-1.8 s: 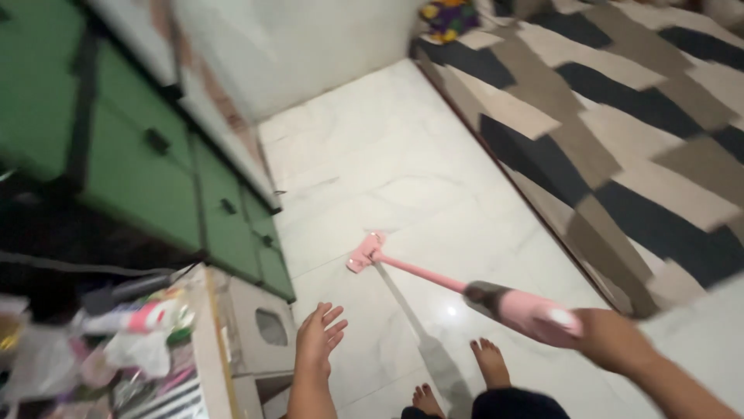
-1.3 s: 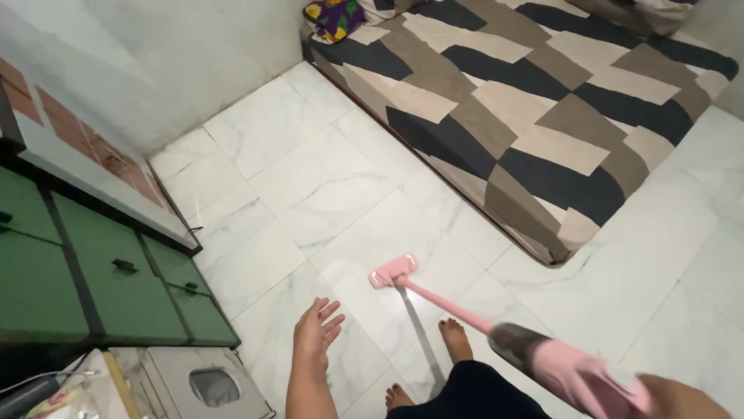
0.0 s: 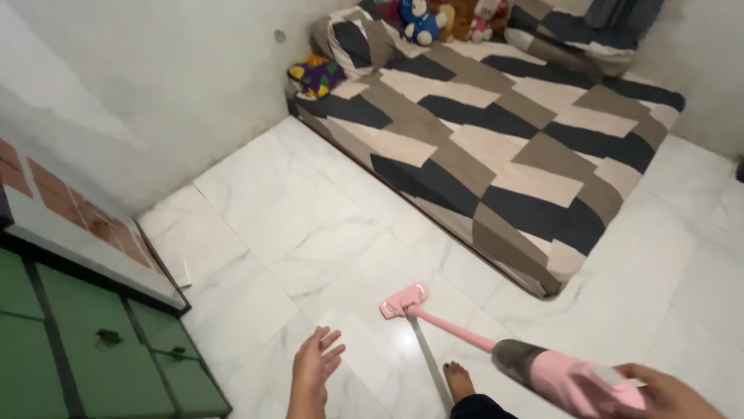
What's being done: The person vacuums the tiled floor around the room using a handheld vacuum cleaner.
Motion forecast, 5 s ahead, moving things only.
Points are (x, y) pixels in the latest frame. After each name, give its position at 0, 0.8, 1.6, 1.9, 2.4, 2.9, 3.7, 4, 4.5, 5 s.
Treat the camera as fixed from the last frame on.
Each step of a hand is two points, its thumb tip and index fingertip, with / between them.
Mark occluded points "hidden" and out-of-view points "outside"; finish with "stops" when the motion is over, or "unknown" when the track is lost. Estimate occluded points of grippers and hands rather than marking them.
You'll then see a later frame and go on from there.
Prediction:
pink stick vacuum cleaner: (508, 355) (365, 142) (424, 202) (480, 265) (610, 415) (659, 406) outside outside outside outside
left hand: (317, 329)/(327, 329) (291, 313)/(296, 320) (323, 304)/(329, 307) (373, 364)/(377, 364) (445, 382)/(447, 378) outside outside outside outside outside
right hand: (611, 393)/(611, 376) (387, 144)/(392, 150) (472, 203)/(473, 200) unknown

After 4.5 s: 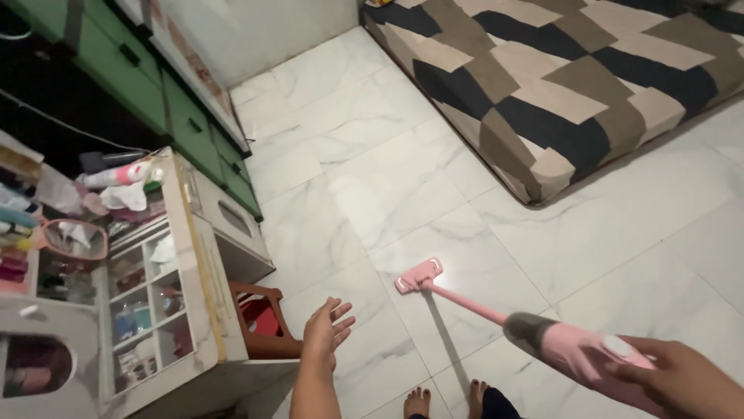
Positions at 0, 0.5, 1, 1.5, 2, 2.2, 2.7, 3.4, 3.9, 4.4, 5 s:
pink stick vacuum cleaner: (518, 328) (423, 268) (513, 362) (384, 305) (504, 364) (505, 365) (391, 224) (345, 105) (295, 55) (266, 15) (245, 6)
left hand: (330, 300)/(339, 302) (314, 307)/(325, 308) (308, 313)/(318, 313) (306, 313)/(316, 313) (311, 287)/(321, 289) (298, 273)/(310, 276) (271, 230)/(282, 235) (261, 129)/(271, 138) (221, 76)/(231, 87) (204, 77)/(212, 88) (209, 98)/(218, 105)
right hand: (608, 366)/(601, 345) (459, 295)/(458, 289) (617, 389)/(598, 368) (432, 331)/(432, 311) (587, 403)/(591, 389) (593, 404)/(597, 390) (429, 237)/(437, 239) (372, 110)/(386, 120) (315, 54)/(326, 65) (281, 16)/(292, 25) (259, 7)/(272, 16)

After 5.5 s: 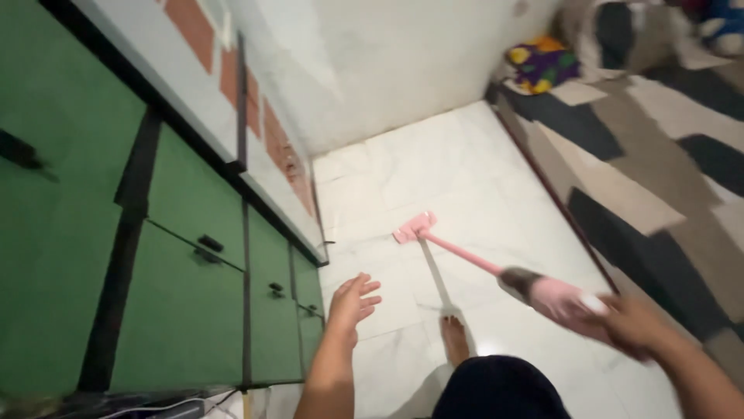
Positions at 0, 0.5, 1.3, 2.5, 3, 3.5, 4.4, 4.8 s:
pink stick vacuum cleaner: (510, 279) (536, 249) (581, 195) outside hidden hidden outside hidden
left hand: (361, 278)/(368, 280) (418, 303)/(427, 306) (439, 286)/(441, 295) outside outside outside outside outside

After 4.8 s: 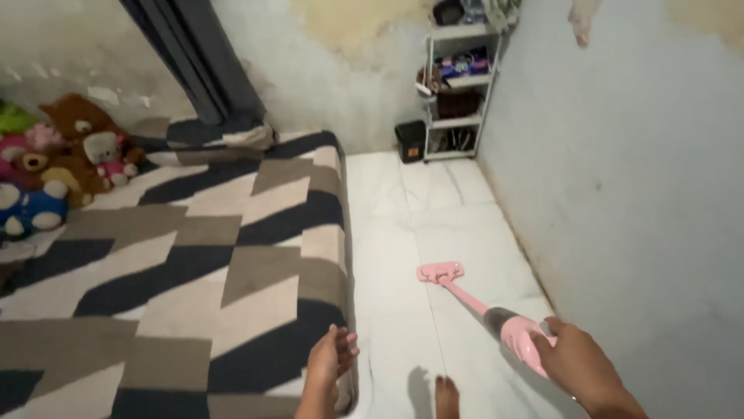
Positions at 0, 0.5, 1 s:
pink stick vacuum cleaner: (494, 319) (452, 197) (408, 107)
left hand: (333, 327)/(347, 331) (322, 233)/(336, 242) (316, 157)/(327, 165)
right hand: (538, 334)/(551, 322) (482, 197)/(493, 191) (428, 97)/(438, 95)

